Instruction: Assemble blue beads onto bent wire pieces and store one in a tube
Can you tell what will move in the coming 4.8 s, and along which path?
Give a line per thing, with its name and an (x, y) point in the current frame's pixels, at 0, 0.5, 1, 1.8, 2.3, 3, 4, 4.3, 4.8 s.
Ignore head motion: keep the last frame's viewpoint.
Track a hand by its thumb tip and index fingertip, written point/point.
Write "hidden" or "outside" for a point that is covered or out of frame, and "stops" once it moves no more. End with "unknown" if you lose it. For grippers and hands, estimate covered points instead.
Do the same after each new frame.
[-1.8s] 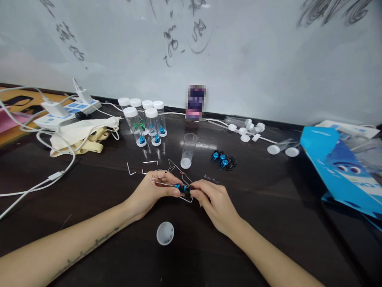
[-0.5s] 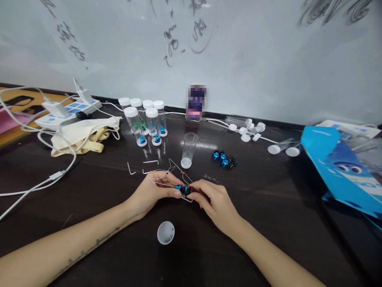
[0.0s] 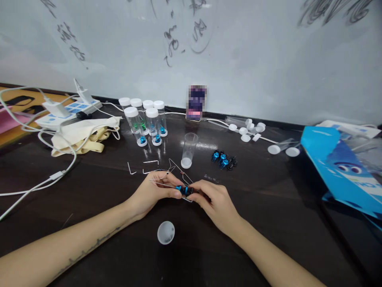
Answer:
right hand: (189, 194)/(188, 194) (190, 193)/(188, 191) (192, 190)/(189, 195) (191, 190)/(191, 199) (190, 193)/(189, 195) (190, 193)/(188, 192) (197, 188)/(187, 188) stops

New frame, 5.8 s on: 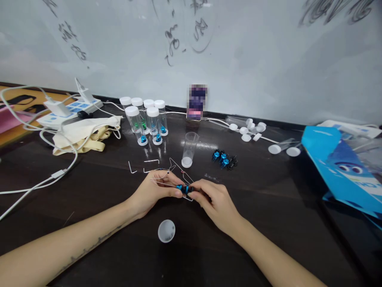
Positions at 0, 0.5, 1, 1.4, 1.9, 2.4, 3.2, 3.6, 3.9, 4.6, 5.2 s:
right hand: (190, 191)/(190, 194) (190, 193)/(189, 191) (192, 189)/(192, 199) (191, 193)/(189, 191) (191, 192)/(188, 194) (191, 190)/(189, 195) (190, 192)/(189, 194) (190, 194)/(189, 190) (192, 193)/(190, 189) (193, 192)/(189, 191) (199, 190)/(188, 185)

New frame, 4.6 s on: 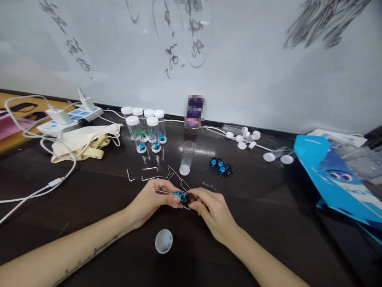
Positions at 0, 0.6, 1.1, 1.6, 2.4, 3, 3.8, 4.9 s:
right hand: (191, 200)/(187, 199) (196, 199)/(186, 193) (189, 201)/(186, 199) (189, 202)/(186, 201) (189, 199)/(190, 207) (187, 203)/(187, 195) (191, 200)/(187, 197) (189, 202)/(186, 193)

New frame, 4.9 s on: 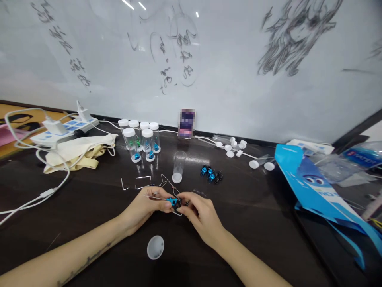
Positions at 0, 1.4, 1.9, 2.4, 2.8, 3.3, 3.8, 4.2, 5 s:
left hand: (173, 206)/(172, 201) (173, 204)/(172, 200) (173, 206)/(173, 201) (173, 204)/(172, 200) (173, 202)/(172, 199) (173, 202)/(172, 198) (174, 204)/(175, 193) (174, 206)/(177, 198) (174, 203)/(174, 201)
right hand: (180, 207)/(177, 199) (180, 205)/(177, 203) (180, 205)/(180, 207) (179, 207)/(179, 199) (179, 208)/(179, 196) (180, 207)/(179, 197) (180, 205)/(178, 202) (181, 204)/(179, 206) (179, 208)/(177, 202)

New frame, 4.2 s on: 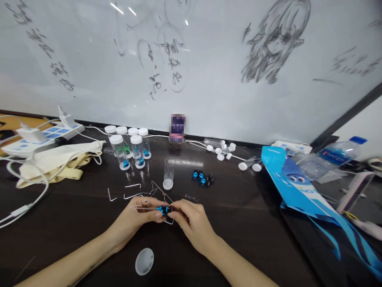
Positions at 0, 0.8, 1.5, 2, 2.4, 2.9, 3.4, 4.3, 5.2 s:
right hand: (171, 212)/(169, 214) (169, 216)/(167, 210) (170, 216)/(167, 207) (170, 217)/(167, 213) (178, 211)/(168, 204) stops

